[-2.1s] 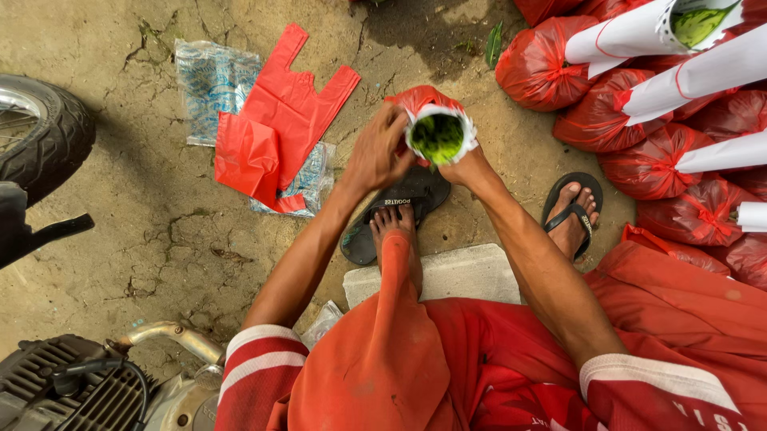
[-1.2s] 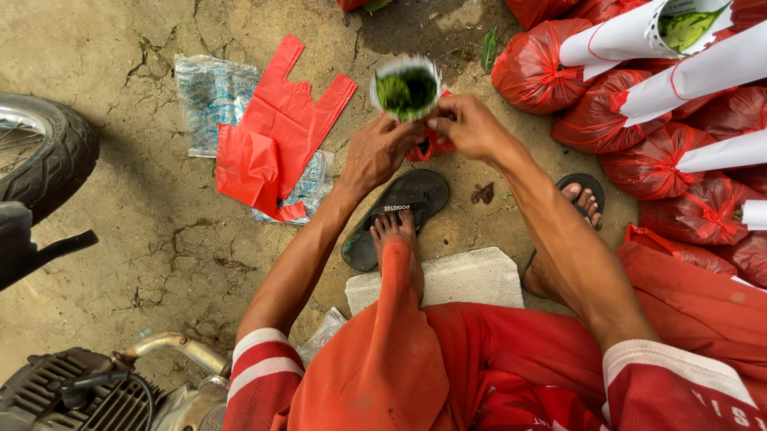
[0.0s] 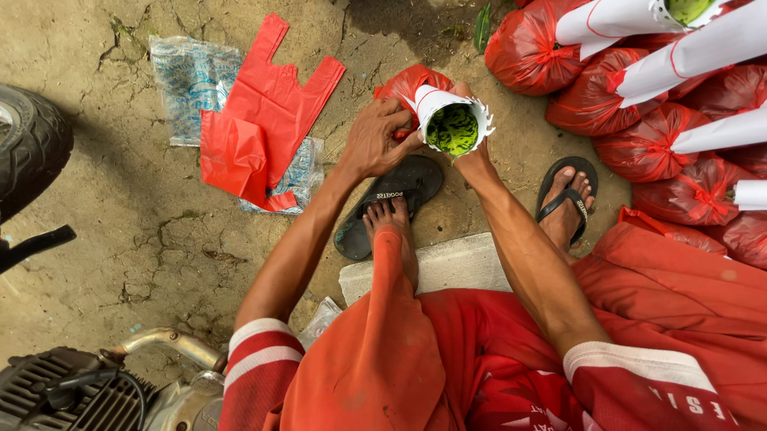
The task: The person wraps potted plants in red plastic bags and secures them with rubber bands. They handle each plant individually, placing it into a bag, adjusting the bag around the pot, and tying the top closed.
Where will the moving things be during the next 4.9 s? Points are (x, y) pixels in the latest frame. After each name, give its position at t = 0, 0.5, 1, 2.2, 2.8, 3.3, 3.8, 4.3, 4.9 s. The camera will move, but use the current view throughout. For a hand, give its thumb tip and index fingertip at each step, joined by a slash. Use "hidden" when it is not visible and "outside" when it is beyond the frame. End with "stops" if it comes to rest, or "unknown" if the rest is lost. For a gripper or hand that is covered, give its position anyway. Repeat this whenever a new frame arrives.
paper-wrapped plant in red bag: (429, 108) (425, 86) (425, 83) (433, 62) (423, 61) (423, 91) (423, 87) (419, 89) (432, 90)
left hand: (421, 136)/(397, 134) (420, 111)/(410, 107) (423, 116)/(410, 106) (441, 118)/(422, 125) (412, 104)/(410, 94) (416, 112)/(394, 95) (411, 113)/(390, 107) (408, 114)/(386, 108) (410, 110)/(404, 111)
right hand: (420, 129)/(441, 109) (437, 108)/(435, 111) (422, 103)/(422, 100) (455, 60)/(453, 67) (434, 113)/(427, 108) (433, 117)/(432, 108) (430, 121)/(432, 107) (429, 118)/(433, 111) (445, 114)/(434, 107)

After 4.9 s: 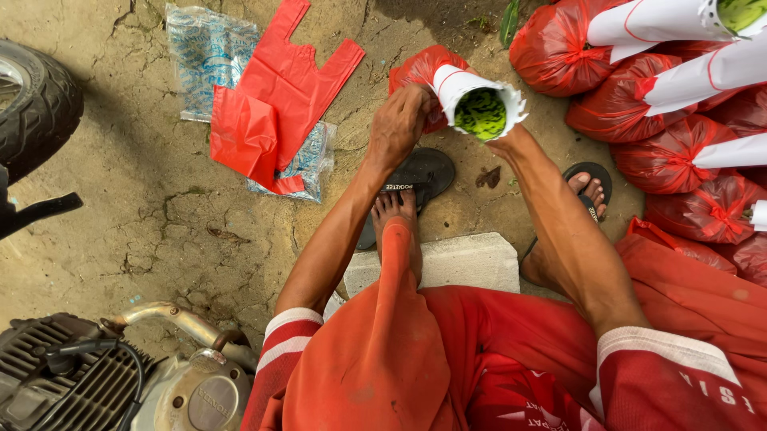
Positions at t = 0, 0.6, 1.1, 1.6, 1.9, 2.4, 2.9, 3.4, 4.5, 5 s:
paper-wrapped plant in red bag: (448, 89) (448, 90) (448, 96) (285, 10) outside outside stops
red plastic bag: (295, 84) (295, 84) (295, 84) (295, 84) (295, 84) (278, 100) (297, 147) (316, 203) (418, 178) (420, 169)
left hand: (428, 103)/(422, 104) (425, 108)/(421, 97) (436, 155)/(418, 62) (341, 44)/(263, 23) outside (295, 116)/(289, 118) (293, 155)/(299, 155) (266, 178)/(277, 177) (379, 153)/(387, 156) (377, 146)/(370, 135)
right hand: (461, 111)/(450, 104) (461, 119)/(454, 105) (456, 129)/(470, 92) (432, 132)/(436, 104) (410, 130)/(413, 103) (396, 129)/(396, 106) (321, 183)/(322, 168) (327, 177)/(337, 194) (458, 141)/(470, 145) (435, 120)/(439, 118)

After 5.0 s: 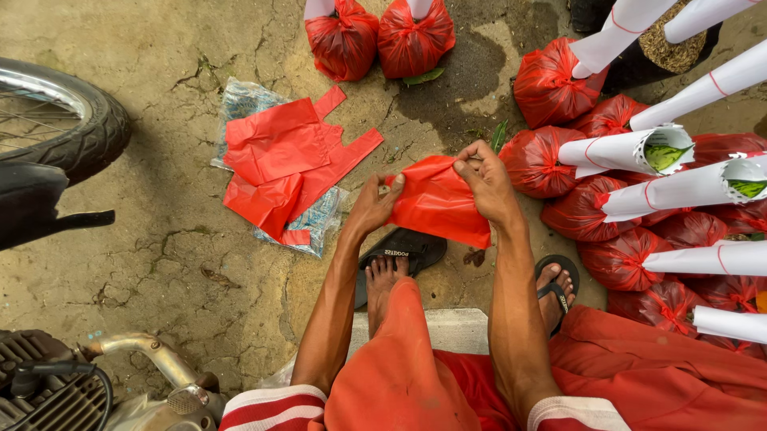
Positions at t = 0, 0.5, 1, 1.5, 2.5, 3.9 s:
red plastic bag: (439, 201) (456, 199) (410, 181) (404, 180) (402, 179) (408, 151)
left hand: (401, 179)/(393, 171) (420, 198)/(416, 205) (402, 174)/(397, 191) (383, 172)/(378, 189) (377, 156)/(376, 153) (404, 167)/(403, 163)
right hand: (458, 163)/(461, 162) (473, 162)/(476, 158) (411, 189)/(411, 188) (428, 173)/(429, 177) (426, 195)/(441, 178) (416, 177)/(426, 171)

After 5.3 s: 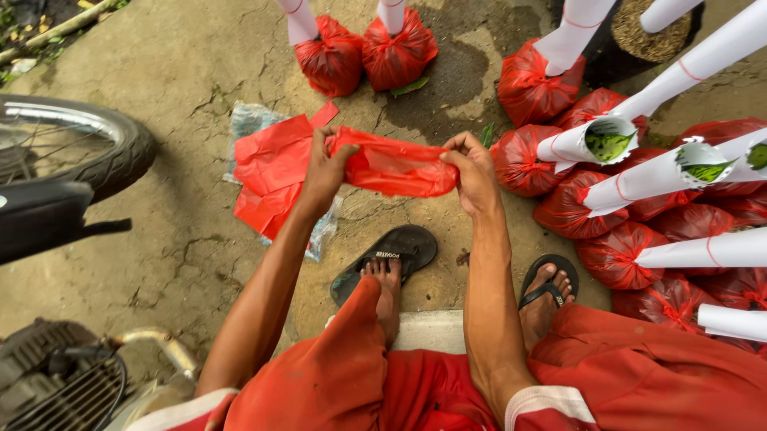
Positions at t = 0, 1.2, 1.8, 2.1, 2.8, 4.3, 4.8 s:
red plastic bag: (395, 165) (407, 170) (418, 179) (411, 200) (379, 209) (427, 189) (424, 195)
paper-wrapped plant in black pot: hidden outside (483, 83) (457, 136) (435, 179) (362, 173) (359, 217)
left hand: (354, 150)/(337, 132) (378, 184)/(374, 173) (397, 193)/(381, 161) (397, 199)/(394, 171) (365, 169)/(381, 176) (332, 171)/(348, 172) (380, 174)/(375, 172)
right hand: (443, 153)/(449, 149) outside (486, 138)/(486, 149) (458, 179)/(449, 179) (459, 205)/(451, 194) (392, 215)/(401, 229) (396, 244)/(399, 262)

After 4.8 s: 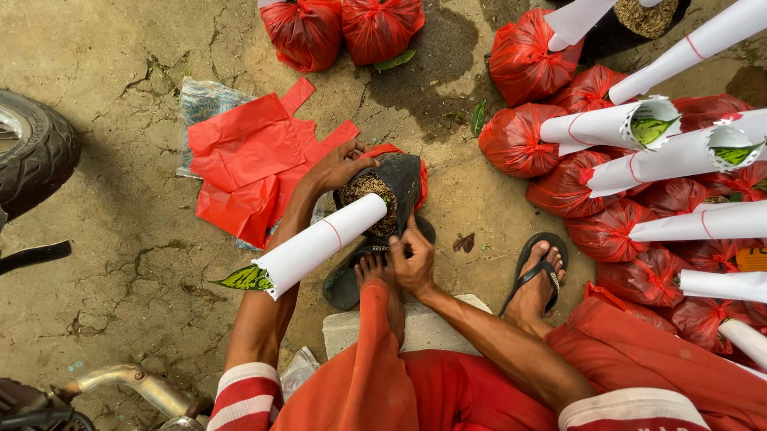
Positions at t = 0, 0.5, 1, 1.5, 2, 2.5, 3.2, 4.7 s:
red plastic bag: (421, 180) (419, 178) (426, 172) (406, 149) (409, 198) (438, 174) (441, 174) (389, 136)
paper-wrapped plant in black pot: (363, 213) (364, 209) (368, 207) (376, 202) (403, 146) (392, 165) (392, 168) (400, 158)
left hand: (374, 160)/(366, 157) (375, 160)/(373, 150) (378, 160)/(378, 148) (377, 150)/(373, 143) (363, 160)/(364, 165) (358, 164)/(362, 158) (364, 157)/(358, 151) (412, 181)/(407, 167)
right hand: (400, 235)/(402, 250) (422, 168)/(426, 152) (429, 158)/(428, 162) (429, 155)/(434, 161) (437, 178)/(437, 176) (450, 166)/(456, 155) (459, 167)/(471, 167) (433, 164)/(442, 165)

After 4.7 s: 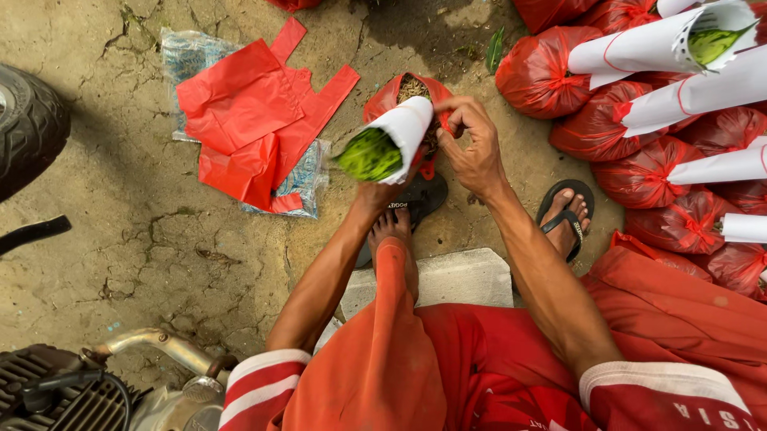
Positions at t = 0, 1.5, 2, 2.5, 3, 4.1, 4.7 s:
red plastic bag: (389, 102) (435, 125) (417, 116) (430, 133) (428, 129) (428, 111) (444, 160)
paper-wrapped plant in black pot: (404, 126) (434, 82) (430, 79) (448, 92) (434, 89) (433, 85) (444, 124)
left hand: (419, 150)/(412, 135) (424, 110)/(425, 95) (423, 123)/(426, 100) (433, 131)/(421, 100) (429, 137)/(413, 121) (442, 139)/(436, 131) (434, 164)/(432, 158)
right hand: (441, 129)/(450, 130) (453, 136)/(445, 128) (438, 140)/(431, 134) (445, 119)/(443, 114) (442, 120)/(446, 114) (449, 118)/(449, 125) (477, 93)/(490, 94)

